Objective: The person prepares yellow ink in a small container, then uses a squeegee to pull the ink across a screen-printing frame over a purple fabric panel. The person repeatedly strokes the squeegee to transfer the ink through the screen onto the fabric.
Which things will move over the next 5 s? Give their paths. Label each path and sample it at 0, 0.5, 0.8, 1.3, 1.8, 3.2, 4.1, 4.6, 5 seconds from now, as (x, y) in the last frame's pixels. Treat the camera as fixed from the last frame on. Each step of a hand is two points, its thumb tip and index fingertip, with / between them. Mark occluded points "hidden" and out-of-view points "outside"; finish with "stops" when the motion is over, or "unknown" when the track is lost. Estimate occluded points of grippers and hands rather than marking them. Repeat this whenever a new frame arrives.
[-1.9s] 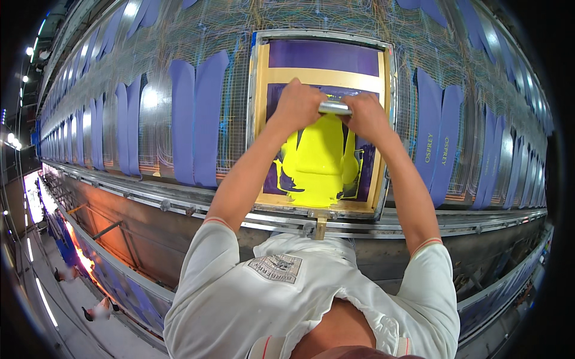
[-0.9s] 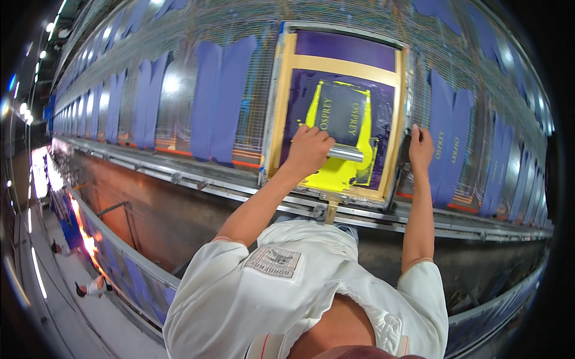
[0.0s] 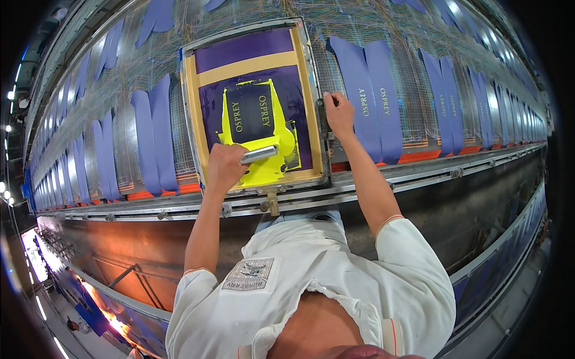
metal squeegee: (257, 155) (255, 114) (253, 89) (264, 133) (255, 89) (159, 166) (156, 118) (162, 163) (158, 115)
screen-printing frame: (254, 109) (251, 110) (251, 110) (251, 110) (251, 110) (163, 134) stops
left hand: (249, 161)/(246, 157) (246, 123)/(241, 118) (246, 96)/(241, 93) (249, 133)/(248, 132) (246, 97)/(242, 95) (155, 170)/(153, 167) (153, 125)/(149, 122) (155, 163)/(153, 162) (154, 121)/(150, 119)
right hand: (325, 95)/(328, 101) (297, 86)/(301, 81) (263, 93)/(265, 85) (275, 133)/(270, 125) (264, 93)/(264, 88) (207, 114)/(214, 118) (159, 122)/(162, 115) (169, 161)/(167, 156) (165, 119)/(166, 114)

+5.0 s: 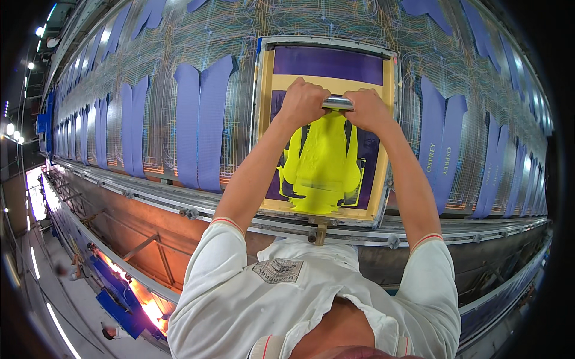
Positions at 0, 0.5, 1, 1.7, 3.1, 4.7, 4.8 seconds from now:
metal squeegee: (336, 103) (330, 178) (324, 178) (200, 171) (211, 123) (208, 164) (209, 160)
screen-printing frame: (326, 127) (326, 127) (325, 129) (214, 117) (204, 121) (213, 121) (214, 121)
left hand: (325, 107)/(321, 103) (313, 175)/(319, 170) (303, 176)/(306, 171) (197, 174)/(191, 169) (203, 127)/(198, 124) (200, 167)/(198, 162) (201, 164)/(198, 158)
right hand: (345, 112)/(347, 107) (336, 182)/(341, 163) (404, 132)/(406, 140) (277, 117)/(283, 120) (218, 129)/(218, 123) (280, 116)/(289, 121) (281, 116)/(290, 121)

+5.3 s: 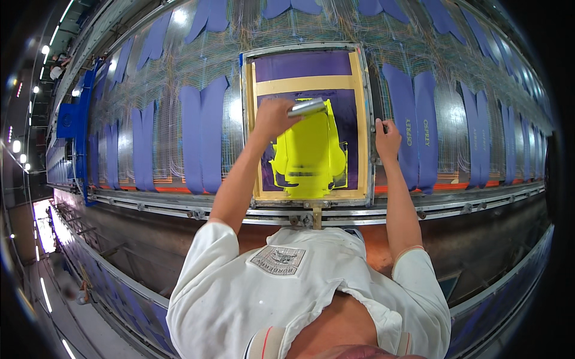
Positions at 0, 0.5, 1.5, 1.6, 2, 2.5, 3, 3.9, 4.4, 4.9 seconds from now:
metal squeegee: (305, 109) (285, 159) (374, 207) (373, 206) (372, 211) (370, 212) (370, 211) (350, 197) (184, 330) (209, 332)
screen-printing frame: (307, 126) (313, 121) (426, 193) (429, 195) (432, 202) (428, 208) (429, 207) (392, 177) (186, 282) (193, 298)
left hand: (303, 119)/(293, 114) (281, 161)/(264, 160) (367, 217)/(360, 211) (366, 217)/(360, 212) (365, 219)/(361, 214) (362, 220)/(358, 216) (363, 217)/(358, 215) (342, 211)/(331, 196) (181, 335)/(178, 327) (205, 337)/(207, 332)
right hand: (379, 119)/(382, 125) (391, 115)/(393, 121) (496, 252)/(497, 252) (496, 255)/(497, 256) (491, 268)/(491, 271) (486, 280)/(486, 284) (486, 283)/(486, 287) (467, 205)/(464, 210) (227, 244)/(232, 228) (191, 251)/(195, 247)

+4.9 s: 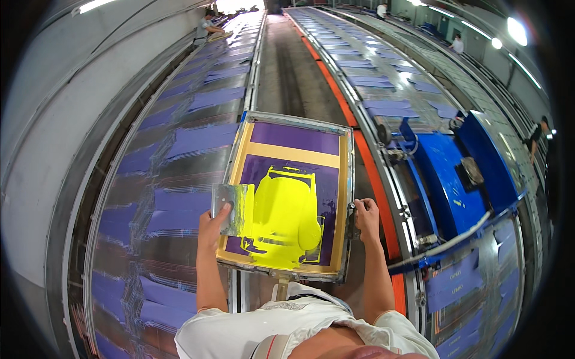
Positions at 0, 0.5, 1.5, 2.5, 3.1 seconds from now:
metal squeegee: (233, 210) (225, 209) (241, 195) (234, 194) (254, 203)
screen-printing frame: (287, 195) (293, 194) (311, 191) stops
left hand: (228, 205)/(229, 206) (222, 205)/(224, 206) (234, 194)/(240, 189) (227, 192)/(234, 187) (249, 201)/(251, 198)
right hand: (356, 200)/(358, 204) (349, 198)/(354, 201) (378, 203)/(382, 203) (370, 203)/(377, 203) (381, 212)/(386, 213)

